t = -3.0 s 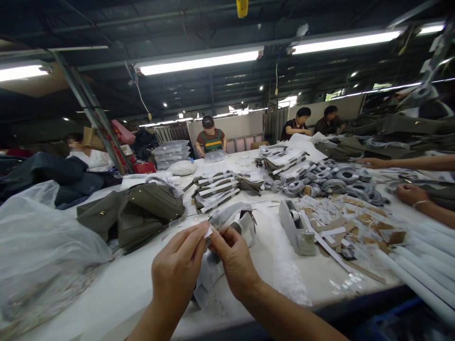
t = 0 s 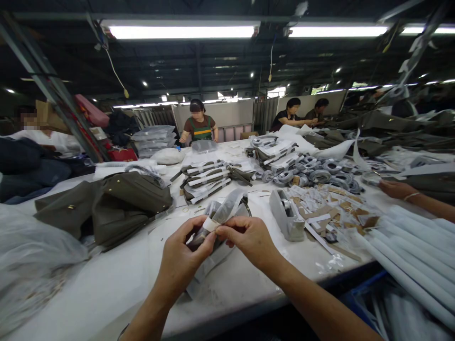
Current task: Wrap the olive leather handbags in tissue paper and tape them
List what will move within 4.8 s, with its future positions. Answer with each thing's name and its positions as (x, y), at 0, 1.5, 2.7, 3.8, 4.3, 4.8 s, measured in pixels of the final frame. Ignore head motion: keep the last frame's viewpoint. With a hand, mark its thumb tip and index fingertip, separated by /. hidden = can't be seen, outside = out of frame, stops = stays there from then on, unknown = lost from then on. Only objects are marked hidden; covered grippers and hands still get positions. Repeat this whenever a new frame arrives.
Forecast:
olive handbag wrapped in tissue, with coiled strap: (217, 242) (225, 248) hidden hidden hidden hidden
small white paper strip: (211, 225) (202, 214) hidden hidden hidden hidden
brown hang tag with string: hidden hidden hidden hidden (334, 172) (300, 193)
left hand: (214, 233)/(209, 219) (206, 216)/(200, 206) unknown
right hand: (217, 228)/(216, 233) (215, 216)/(223, 192) (306, 234)/(300, 228) (331, 189)/(336, 187) (339, 160)/(336, 163) (300, 177)/(296, 185)

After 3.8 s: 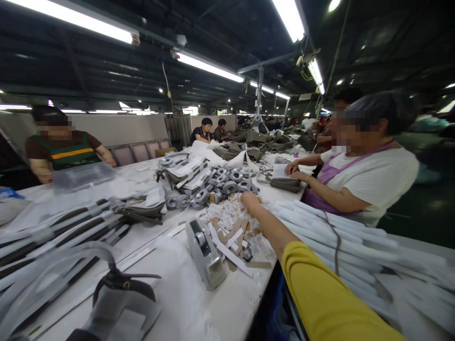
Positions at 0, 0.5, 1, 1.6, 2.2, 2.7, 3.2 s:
brown hang tag with string: hidden (236, 186) (195, 245) outside outside outside hidden
right hand: (240, 200)/(242, 196) (236, 175)/(235, 177) (188, 225)/(191, 231) unknown

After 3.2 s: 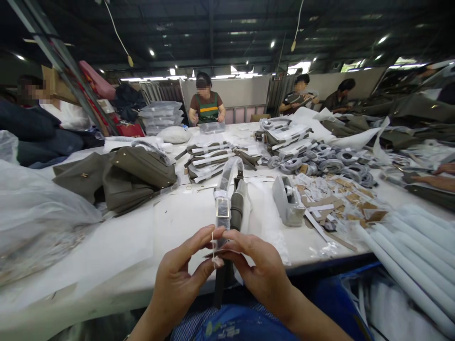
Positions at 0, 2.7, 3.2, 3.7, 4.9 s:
olive leather handbag with gold clasp: (139, 177) (139, 177) (138, 161) (136, 133) (221, 238)
left hand: (218, 259)/(215, 229) (192, 159)/(175, 151) unknown

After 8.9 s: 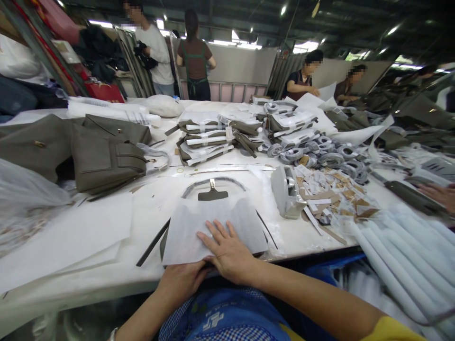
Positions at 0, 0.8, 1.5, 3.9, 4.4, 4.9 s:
olive leather handbag with gold clasp: (213, 227) (214, 226) (214, 226) hidden hidden (212, 218)
white tissue paper sheet: (212, 230) (219, 225) (214, 224) hidden hidden (220, 220)
left hand: (207, 267)/(210, 258) (208, 241)/(212, 221) (208, 245)/(212, 227) unknown
right hand: (205, 258)/(199, 233) (218, 239)/(207, 229) (223, 242)/(213, 241) unknown

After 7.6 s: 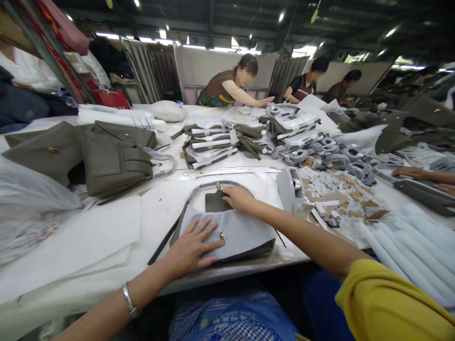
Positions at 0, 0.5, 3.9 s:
white tissue paper sheet: (226, 234) (224, 236) (215, 238)
left hand: (215, 259)/(225, 242) (214, 259)/(225, 241) (221, 268)/(235, 252)
right hand: (223, 199)/(220, 195) (224, 215)/(212, 215) outside

